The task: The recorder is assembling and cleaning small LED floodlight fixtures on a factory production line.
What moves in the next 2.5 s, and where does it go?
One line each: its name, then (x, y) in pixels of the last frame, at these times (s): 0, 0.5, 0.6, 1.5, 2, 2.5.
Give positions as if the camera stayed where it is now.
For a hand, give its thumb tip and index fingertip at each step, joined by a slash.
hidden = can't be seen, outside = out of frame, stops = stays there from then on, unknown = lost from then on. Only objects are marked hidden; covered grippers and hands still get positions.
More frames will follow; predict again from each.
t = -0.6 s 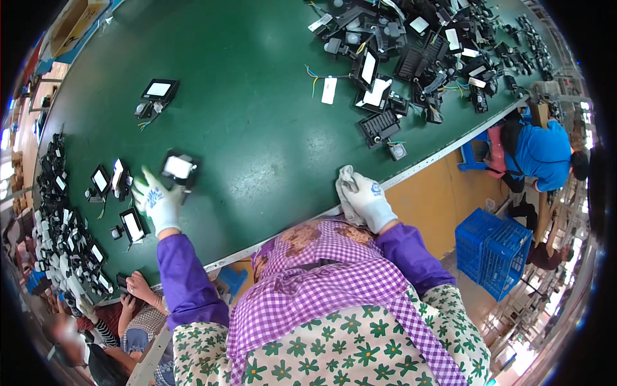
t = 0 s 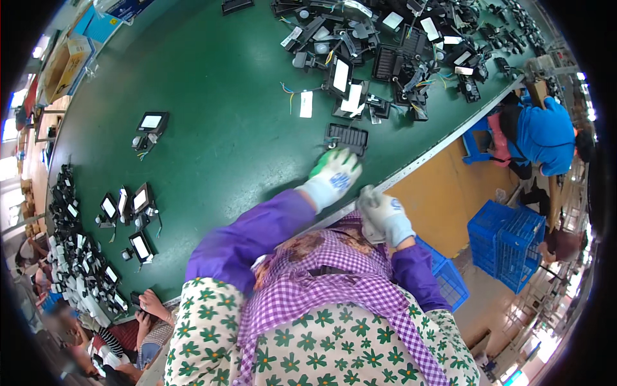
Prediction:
black LED floodlight with sensor: (347, 140) (325, 151) (322, 151) (296, 174) (301, 182) (297, 183)
grey-white wiping cloth: (369, 218) (342, 147) (340, 145) (349, 149) (295, 139) (291, 133)
left hand: (347, 181)/(356, 166) (316, 210)/(327, 192) (315, 211)/(326, 192) (286, 193)/(274, 170) (301, 203)/(290, 166) (304, 203)/(293, 168)
right hand: (363, 197)/(368, 199) (341, 148)/(345, 143) (340, 149)/(345, 143) (348, 155)/(355, 146) (297, 147)/(300, 142) (298, 156)/(299, 147)

